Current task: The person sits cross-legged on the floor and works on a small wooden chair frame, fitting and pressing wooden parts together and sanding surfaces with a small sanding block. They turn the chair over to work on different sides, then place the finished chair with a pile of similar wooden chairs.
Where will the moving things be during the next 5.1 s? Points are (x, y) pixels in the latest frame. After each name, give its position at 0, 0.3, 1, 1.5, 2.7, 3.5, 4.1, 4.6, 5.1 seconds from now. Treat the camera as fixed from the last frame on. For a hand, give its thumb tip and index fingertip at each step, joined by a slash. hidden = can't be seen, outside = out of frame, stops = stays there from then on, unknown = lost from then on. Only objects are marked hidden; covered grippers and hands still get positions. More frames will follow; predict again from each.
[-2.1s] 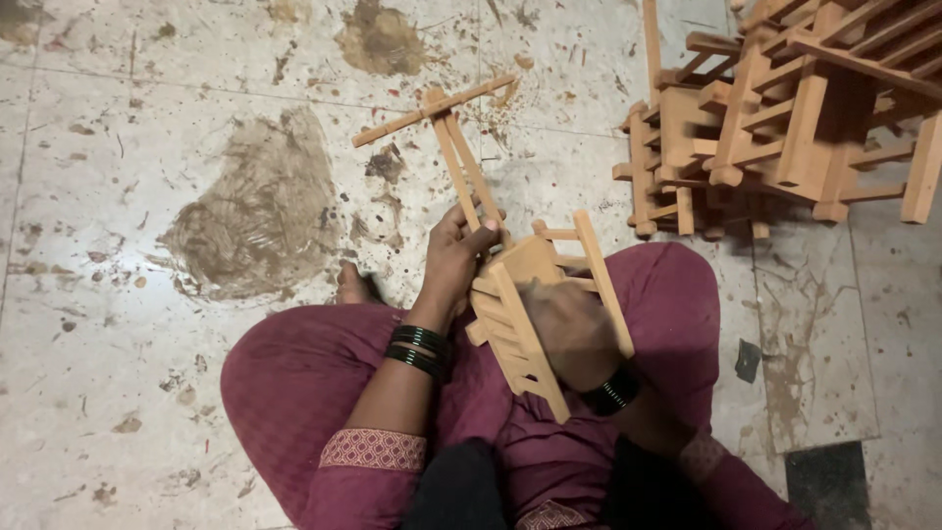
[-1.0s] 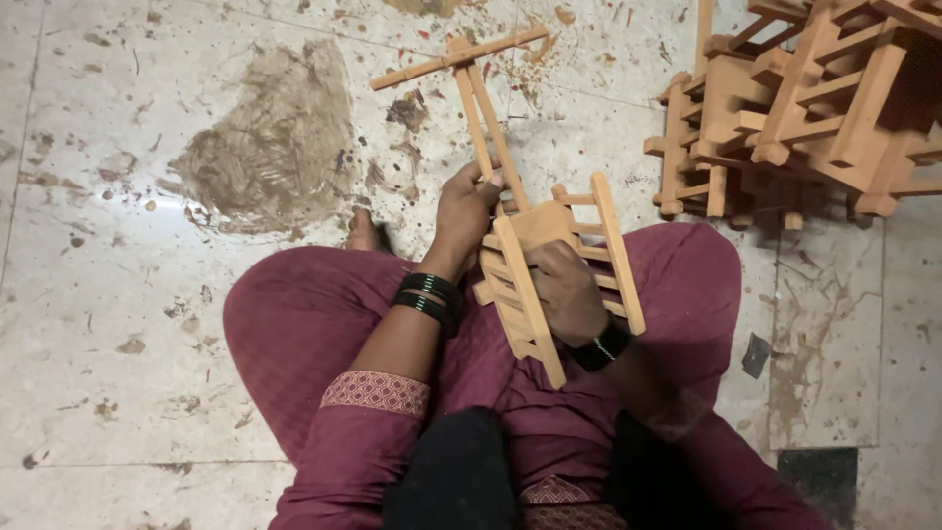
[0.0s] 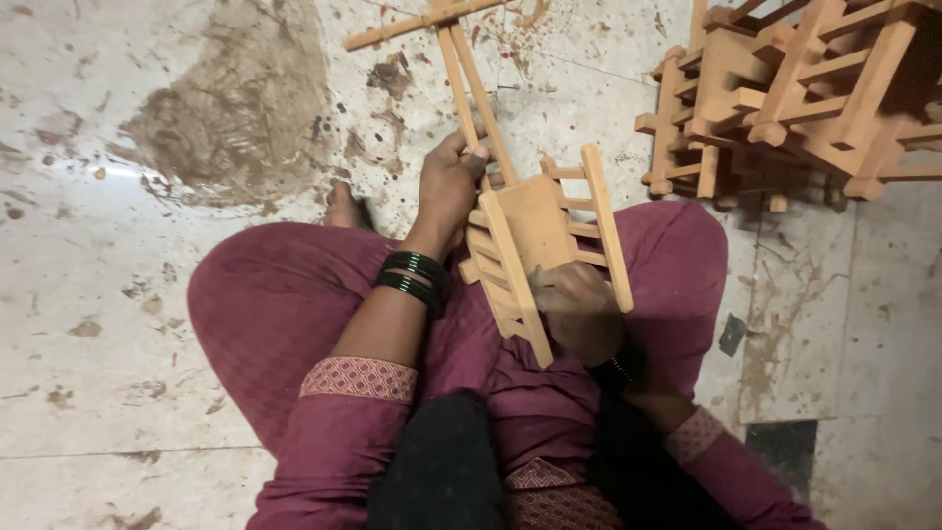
small dark gray sanding piece: (540, 277) (541, 308) (531, 235) (520, 140) (541, 225) (527, 216) (502, 229) (505, 235) (529, 242)
left hand: (488, 141)/(496, 121) (484, 143)/(491, 124) (481, 147)/(494, 128) (517, 167)/(520, 135) (507, 151)/(523, 132) (489, 160)/(495, 128) (487, 160)/(491, 131) (480, 151)/(477, 132) (485, 142)/(486, 129)
right hand: (544, 296)/(531, 293) (538, 323)/(529, 316) (515, 257)/(522, 236) (537, 149)/(530, 115) (528, 253)/(530, 225) (520, 253)/(517, 229) (509, 272)/(506, 241) (512, 280)/(504, 257) (537, 271)/(526, 248)

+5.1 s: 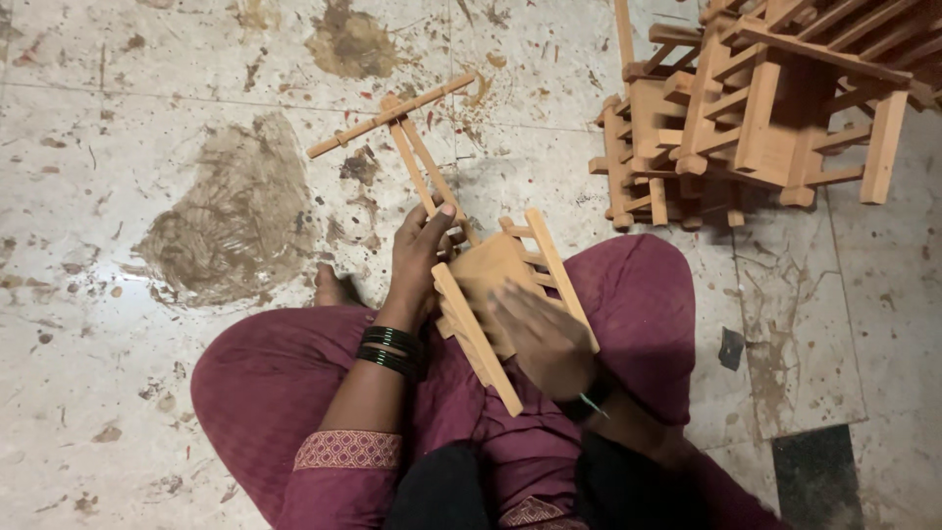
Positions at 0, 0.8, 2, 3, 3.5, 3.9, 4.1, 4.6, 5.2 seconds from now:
small wooden cart-like chair frame with T-shaped pole: (493, 274) (450, 225) (439, 233) (432, 233) (440, 232) (441, 229) (440, 229) (438, 227) (438, 238)
small dark gray sanding piece: (499, 293) (585, 198) (509, 217) (499, 217) (507, 218) (510, 214) (509, 216) (510, 217) (511, 224)
left hand: (447, 209)/(449, 197) (352, 173)/(362, 155) (373, 184)/(370, 171) (565, 482)/(539, 331) unknown
right hand: (512, 319)/(497, 299) (600, 199)/(599, 183) (499, 208)/(486, 203) (473, 219)/(477, 199) (479, 216)/(486, 199) (483, 214)/(488, 197) (482, 215)/(487, 198) (481, 216)/(487, 198) (524, 372)/(517, 376)

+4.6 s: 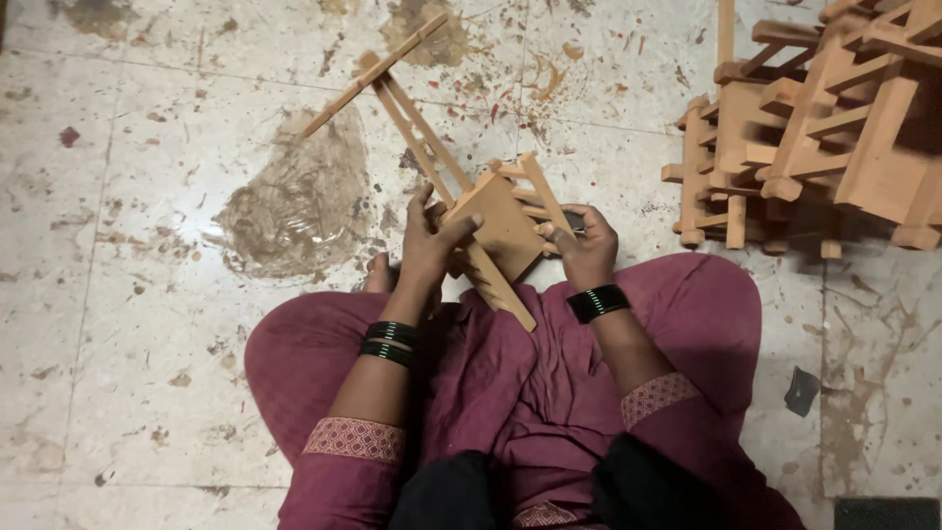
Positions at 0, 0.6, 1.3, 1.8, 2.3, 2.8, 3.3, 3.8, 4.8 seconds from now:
small wooden cart-like chair frame with T-shaped pole: (496, 224) (496, 234) (502, 237) (503, 231) (500, 220) (529, 246) (544, 308) (517, 337) (539, 296)
small dark gray sanding piece: (573, 221) (572, 232) (570, 250) (563, 227) (557, 210) (635, 228) (617, 301) (620, 183) (607, 170)
left hand: (473, 223)/(431, 187) (476, 226)/(438, 188) (460, 216)/(440, 178) (472, 212)/(448, 178) (459, 201)/(420, 164) (470, 204)/(468, 144) (535, 212)/(541, 213) (549, 228)/(552, 239) (547, 200)/(565, 205)
right hand: (542, 217)/(551, 199) (559, 408)/(549, 412) (550, 245)/(550, 236) (470, 224)/(467, 199) (574, 221)/(572, 196) (648, 239)/(655, 214) (656, 308)/(646, 278) (634, 220)/(604, 187) (652, 204)/(626, 178)

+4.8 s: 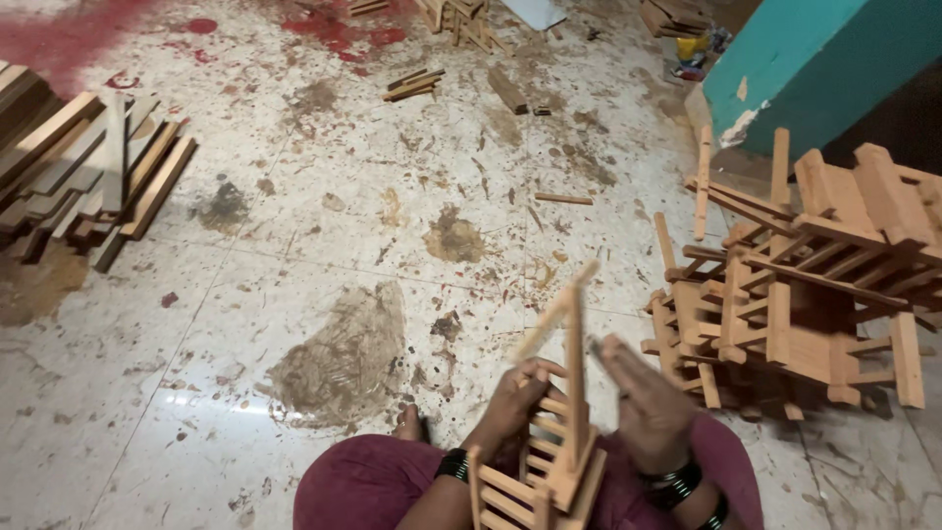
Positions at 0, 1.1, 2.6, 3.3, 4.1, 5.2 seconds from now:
small wooden cart-like chair frame with T-shaped pole: (548, 464) (526, 474) (533, 477) (527, 491) (532, 497) (542, 492)
small dark gray sanding piece: (598, 349) (509, 305) (508, 305) (505, 318) (501, 335) (499, 305)
left hand: (549, 373)/(564, 379) (525, 406)/(516, 339) (531, 419)/(534, 361) (529, 427)/(528, 357) (532, 444)/(545, 402) (551, 435)/(557, 397)
right hand: (636, 376)/(612, 354) (541, 336)/(512, 307) (521, 324)/(508, 309) (522, 305)/(497, 289) (541, 342)/(510, 325) (505, 311)/(510, 274)

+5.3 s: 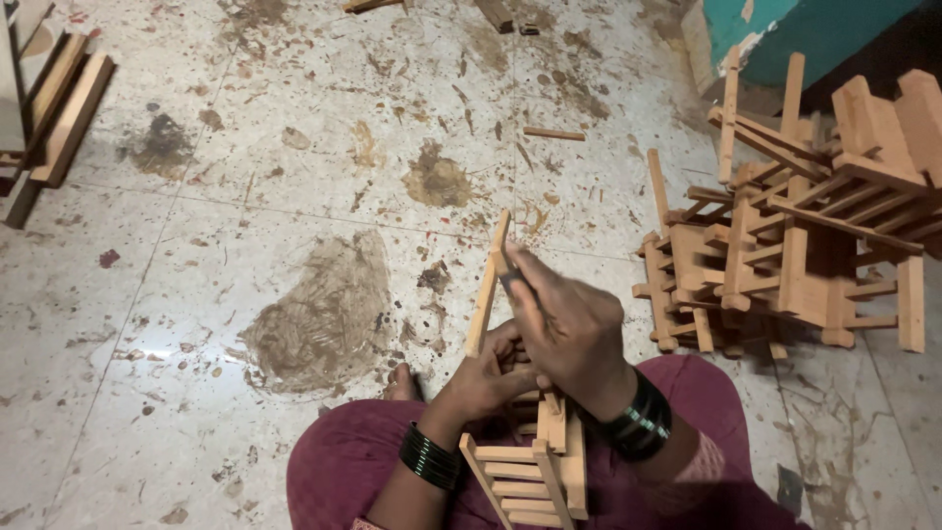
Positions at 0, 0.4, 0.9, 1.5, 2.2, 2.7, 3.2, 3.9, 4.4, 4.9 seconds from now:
small wooden cart-like chair frame with T-shaped pole: (537, 436) (538, 428) (536, 435) (545, 439) (544, 444) (534, 441) (532, 439) (514, 428) (516, 417) (503, 399)
small dark gray sanding piece: (511, 278) (517, 304) (514, 359) (550, 279) (582, 387) (572, 413) (562, 470) (561, 429) (560, 400) hidden
left hand: (547, 382)/(551, 332) (543, 369)/(549, 329) (471, 338)/(531, 302) (532, 394)/(539, 329) (519, 385)/(526, 335) (518, 394)/(516, 337) (514, 396)/(511, 340) (479, 353)/(472, 309) (475, 323)/(471, 282) (479, 304)/(485, 291)
right hand: (512, 276)/(515, 233) (521, 308)/(521, 264) (520, 368)/(521, 349) (541, 291)/(549, 258) (566, 394)/(572, 361) (591, 426)/(582, 426) (579, 504)/(557, 503) (590, 507)/(578, 516) (581, 411)/(575, 404) (523, 462)/(537, 393)

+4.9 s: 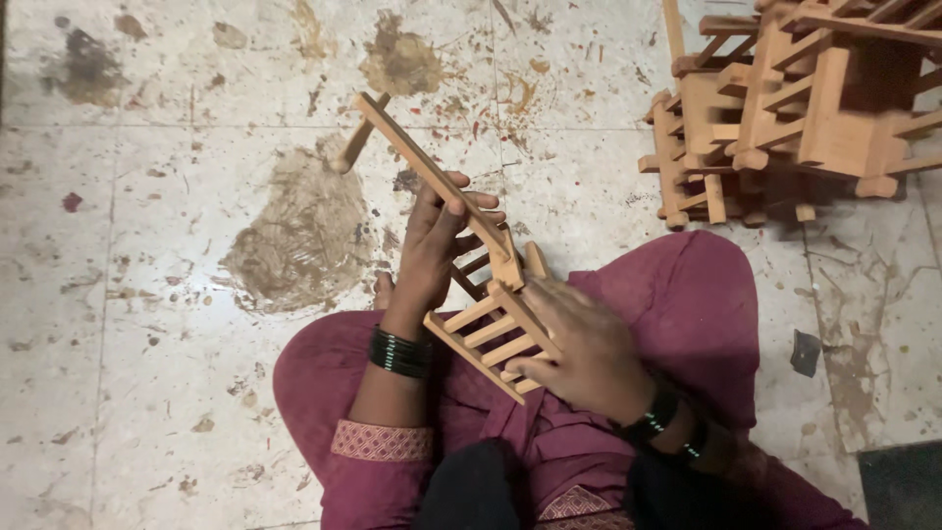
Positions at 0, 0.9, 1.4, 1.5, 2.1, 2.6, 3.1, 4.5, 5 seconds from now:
small wooden cart-like chair frame with T-shaped pole: (493, 294) (557, 255) (523, 314) (529, 309) (514, 297) (509, 287) (516, 289) (527, 288) (529, 288)
small dark gray sanding piece: hidden hidden hidden (614, 278) (553, 286) (500, 294) hidden hidden hidden
left hand: (455, 197)/(464, 181) (378, 316)/(342, 239) (450, 308)/(468, 299) (461, 299)/(477, 299) (462, 303)/(467, 276) (452, 305)/(458, 283) (465, 302)/(469, 278) (468, 289)/(485, 278) (471, 292)/(485, 276)
right hand: (520, 353)/(528, 284) (601, 297)/(605, 252) (581, 315)/(561, 261) (614, 284)/(593, 240) (560, 325)/(538, 294) (500, 310)/(500, 278) (509, 296)/(503, 282) (516, 317)/(503, 305) (517, 327)/(500, 313)

